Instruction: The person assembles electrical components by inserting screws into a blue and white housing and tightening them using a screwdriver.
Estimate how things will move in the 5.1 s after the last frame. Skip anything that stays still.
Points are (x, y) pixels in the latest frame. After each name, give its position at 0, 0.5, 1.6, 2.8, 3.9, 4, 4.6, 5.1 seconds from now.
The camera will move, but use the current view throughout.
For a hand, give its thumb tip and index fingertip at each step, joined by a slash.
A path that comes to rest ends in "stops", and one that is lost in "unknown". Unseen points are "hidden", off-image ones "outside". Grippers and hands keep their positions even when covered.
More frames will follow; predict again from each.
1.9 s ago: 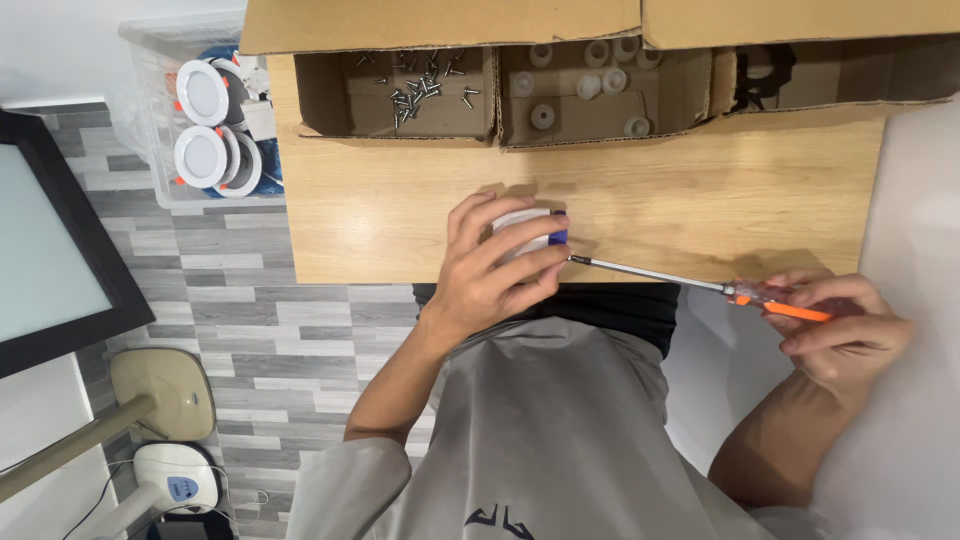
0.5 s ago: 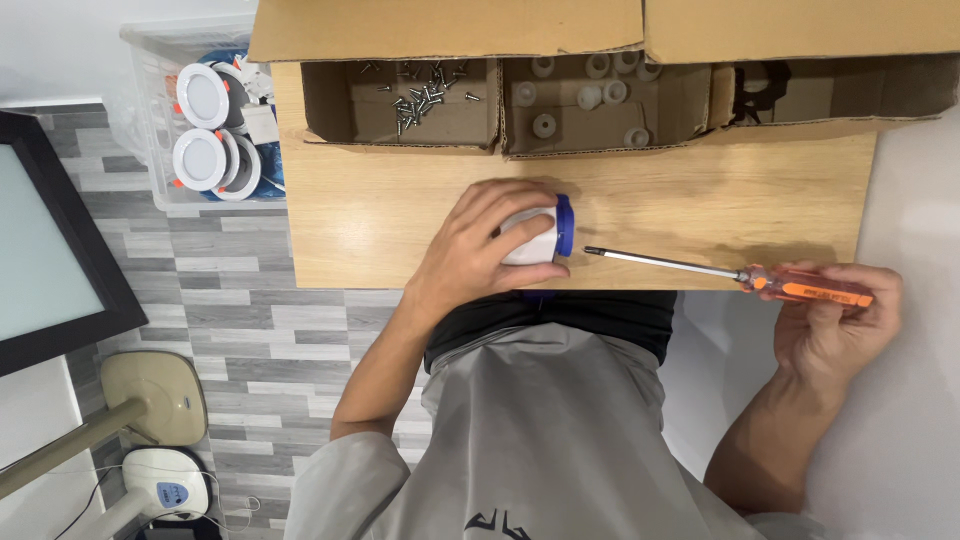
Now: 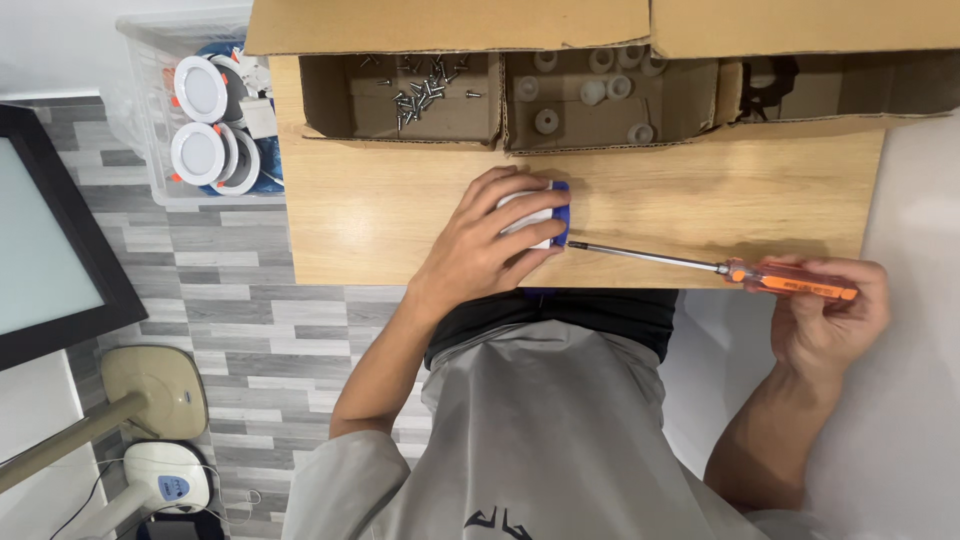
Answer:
orange-handled screwdriver: (715, 268) (703, 264) (694, 267) stops
left hand: (563, 245)/(561, 227) (554, 241)/(571, 226) stops
right hand: (806, 300)/(817, 271) (789, 292)/(794, 264) (754, 280)/(758, 272) (759, 284)/(767, 270) (776, 255)/(743, 282) (764, 255)/(745, 265) (799, 270)/(750, 254) (743, 295)/(760, 288)

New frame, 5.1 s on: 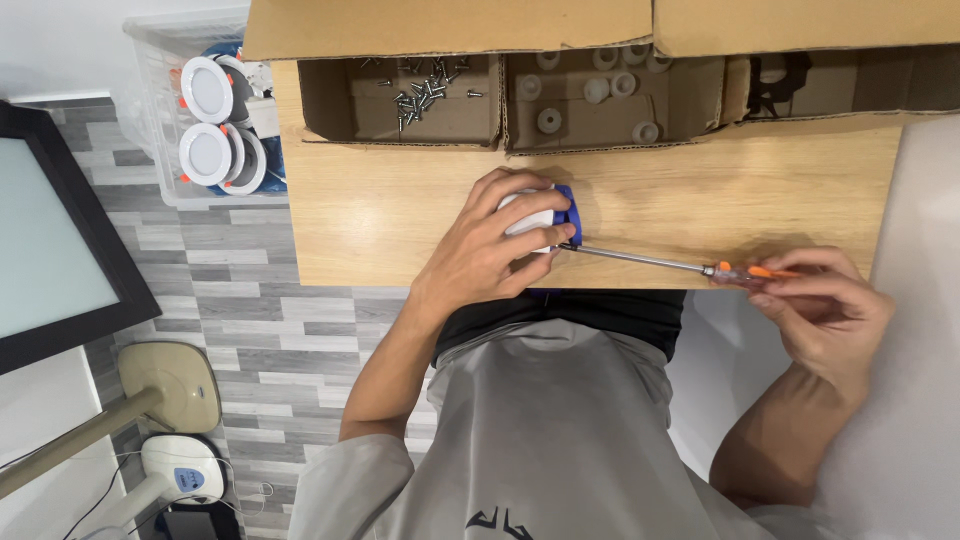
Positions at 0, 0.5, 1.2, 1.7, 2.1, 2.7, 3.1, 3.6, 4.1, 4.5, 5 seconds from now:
orange-handled screwdriver: (702, 270) (701, 265) (704, 267) (702, 263) (707, 267) (714, 268) (728, 264) (735, 220) (715, 232) (706, 247) (704, 244)
blue socket with flip lid: (567, 216) (566, 216) (572, 218) (569, 223) (575, 230) (565, 237) (565, 256) (566, 264) (564, 264) (561, 241) (534, 270)
white square housing: (530, 219) (529, 225) (535, 229) (534, 235) (536, 236) (534, 236) (530, 250) (527, 264) (528, 260) (534, 240) (535, 280)
small metal screw: hidden (555, 248) (563, 248) (561, 252) (562, 257) (563, 258) (566, 268) (475, 187) hidden hidden hidden
left hand: (551, 243)/(570, 231) (553, 244)/(565, 236) (560, 247)/(573, 240) (559, 248)/(565, 245) (562, 255)/(575, 251) (568, 259)/(563, 260) (569, 275)/(564, 273) (471, 210)/(470, 198) (568, 289)/(545, 228) (576, 281)/(574, 209) (567, 314)/(564, 236)
right hand: (752, 296)/(770, 289) (762, 265)/(772, 258) (764, 268)/(765, 265) (781, 250)/(768, 269) (773, 286)/(776, 261) (769, 299)/(786, 286) (789, 287)/(811, 282) (786, 238)/(808, 235) (757, 253)/(783, 238) (735, 269)/(761, 250) (735, 269)/(758, 252)

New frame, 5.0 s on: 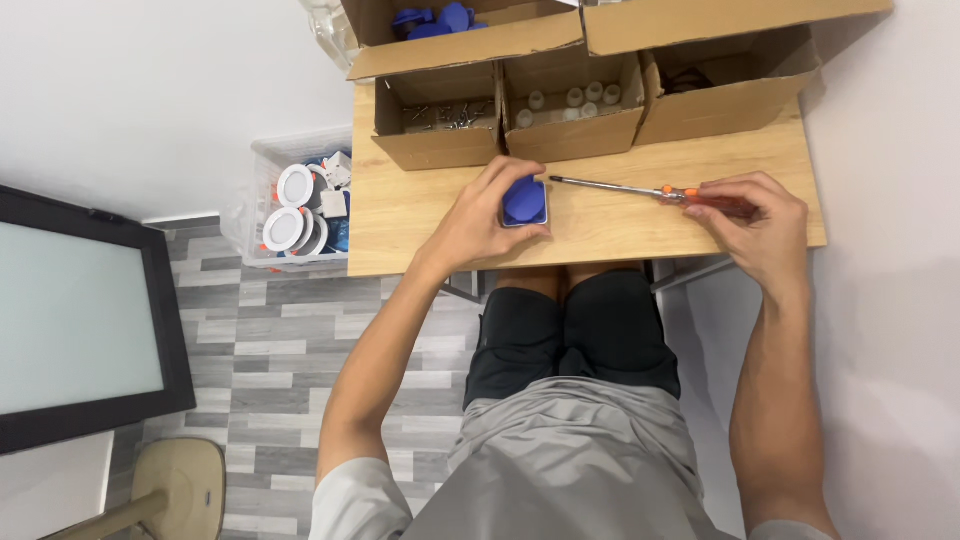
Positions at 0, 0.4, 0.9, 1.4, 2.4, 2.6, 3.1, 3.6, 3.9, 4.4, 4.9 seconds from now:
orange-handled screwdriver: (657, 192) (659, 194) (658, 195) (652, 189) (647, 180) (647, 180) (647, 180) (640, 185) (660, 166) outside outside
blue socket with flip lid: (523, 199) (523, 206) (524, 202) (531, 193) (629, 68) outside outside outside outside outside outside
white square housing: (528, 222) (530, 222) (541, 210) (534, 208) (519, 205) stops
black rubber gasket: hidden hidden hidden hidden (732, 159) (777, 92) (762, 37) hidden hidden hidden hidden
left hand: (553, 237)/(543, 171) (553, 235)/(543, 188) (548, 240)/(538, 189) (568, 239)/(544, 180) (657, 188)/(650, 59) (524, 169)/outside outside outside outside outside outside
right hand: (687, 210)/(699, 191) (687, 210)/(699, 194) (684, 211)/(693, 197) (676, 209)/(692, 188) (784, 143)/(774, 139) (847, 76)/(837, 77) (748, 60)/(746, 42) (609, 187)/(612, 176) (641, 184)/(627, 156) outside outside

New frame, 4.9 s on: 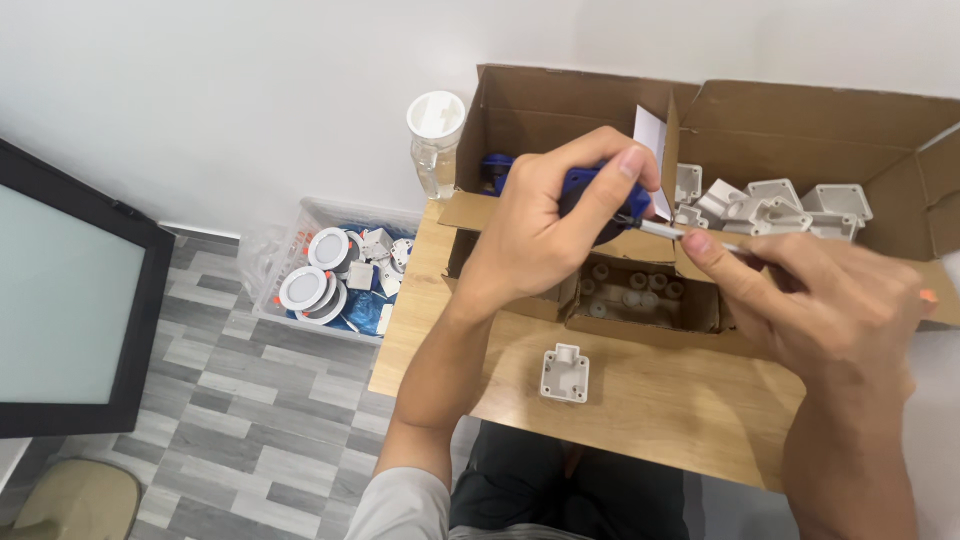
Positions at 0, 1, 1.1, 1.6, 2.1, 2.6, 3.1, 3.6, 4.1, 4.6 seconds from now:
orange-handled screwdriver: (765, 258) (776, 265) (766, 266) (769, 277) (722, 257) (768, 274) (754, 281) (748, 270) (741, 277) (766, 270)
blue socket with flip lid: (603, 202) (597, 185) (601, 187) (625, 207) (603, 188) (592, 196) (611, 201) (624, 202) (624, 201) (548, 147)
left hand: (637, 157)/(650, 194) (601, 136)/(624, 174) (605, 135)/(631, 174) (629, 157)/(653, 200) (602, 142)/(615, 187) (581, 156)/(608, 174) (602, 150)/(633, 188) (616, 151)/(635, 193) (606, 163)/(638, 188) (493, 176)/(564, 82)
right hand: (723, 229)/(688, 240) (764, 228)/(697, 232) (764, 229)/(688, 237) (789, 240)/(681, 252) (751, 247)/(643, 226) (766, 236)/(685, 234) (784, 267)/(668, 255) (762, 256)/(656, 252) (757, 262)/(656, 250) (955, 336)/outside

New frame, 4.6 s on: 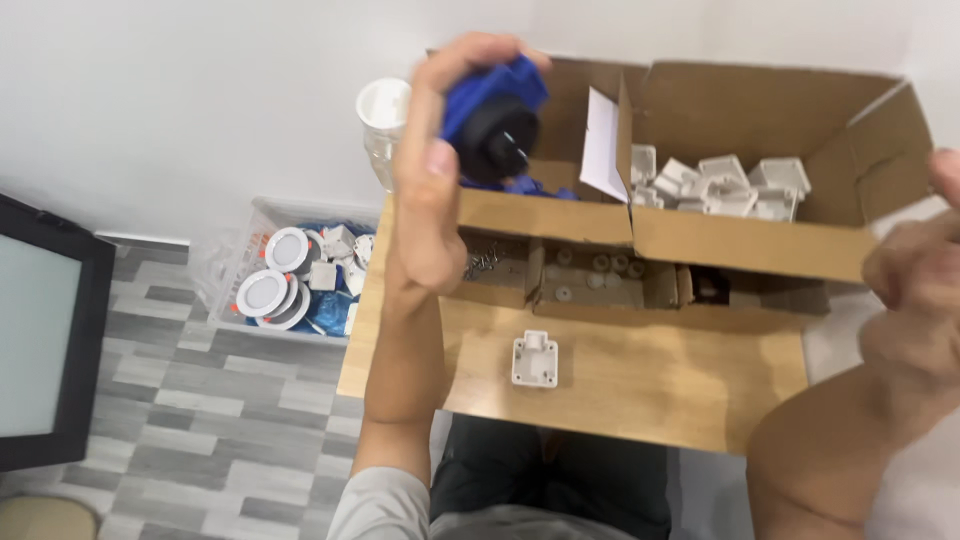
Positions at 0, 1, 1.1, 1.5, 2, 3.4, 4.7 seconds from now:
orange-handled screwdriver: (718, 239) (780, 215) (781, 224) (789, 231) (854, 379) (828, 297) (786, 178)
blue socket with flip lid: (495, 120) (655, 173) (657, 180) (634, 183) (615, 154) (630, 170) (648, 209)
left hand: (437, 151)/(507, 51) (662, 213)/(669, 103) (653, 216)/(678, 122) (661, 223)/(655, 138) (652, 208)/(648, 74) (673, 216)/(666, 103) (641, 140)/(715, 136)
right hand: (888, 289)/(958, 160) (748, 213)/(742, 148) (731, 214)/(742, 147) (726, 208)/(735, 159) outside/(822, 486) (701, 289)/(746, 241) (768, 190)/(705, 163)

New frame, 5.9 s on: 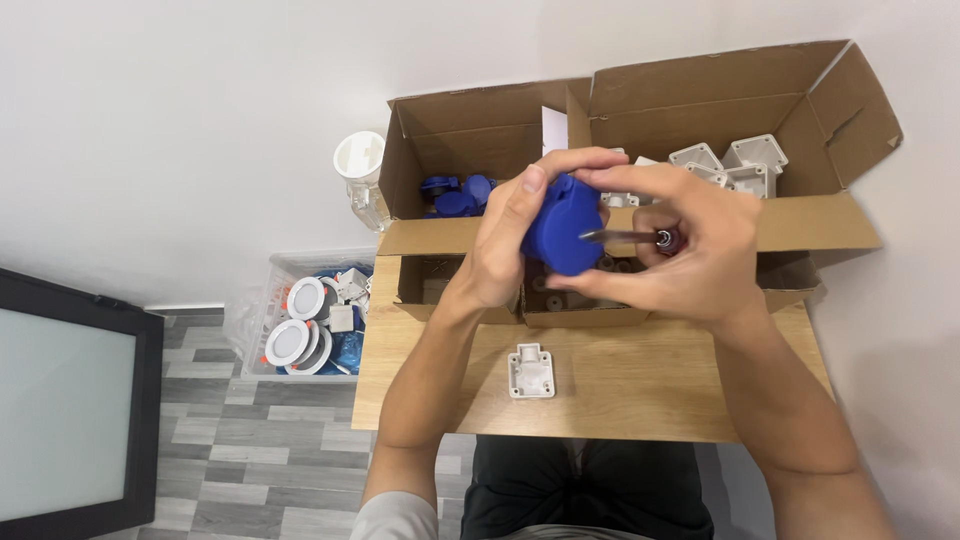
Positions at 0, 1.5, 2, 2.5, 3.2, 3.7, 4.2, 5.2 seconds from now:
orange-handled screwdriver: (660, 239) (657, 273) (684, 230) (693, 247) (696, 247) (695, 247) (710, 240) (635, 282)
blue socket with flip lid: (566, 225) (556, 227) (566, 212) (573, 201) (568, 193) (568, 193) (577, 189) (488, 171)
left hand: (539, 175)/(616, 165) (550, 231)/(585, 148) (579, 228)/(579, 154) (562, 219)/(566, 162) (549, 195)/(566, 138) (565, 219)/(558, 157) (588, 234)/(571, 142) (559, 208)/(463, 145)
right hand: (547, 274)/(595, 178) (562, 300)/(600, 220) (611, 212)/(595, 168) (615, 208)/(618, 175) (605, 209)/(615, 183) (618, 219)/(607, 156) (624, 192)/(625, 167) (552, 286)/(558, 259)

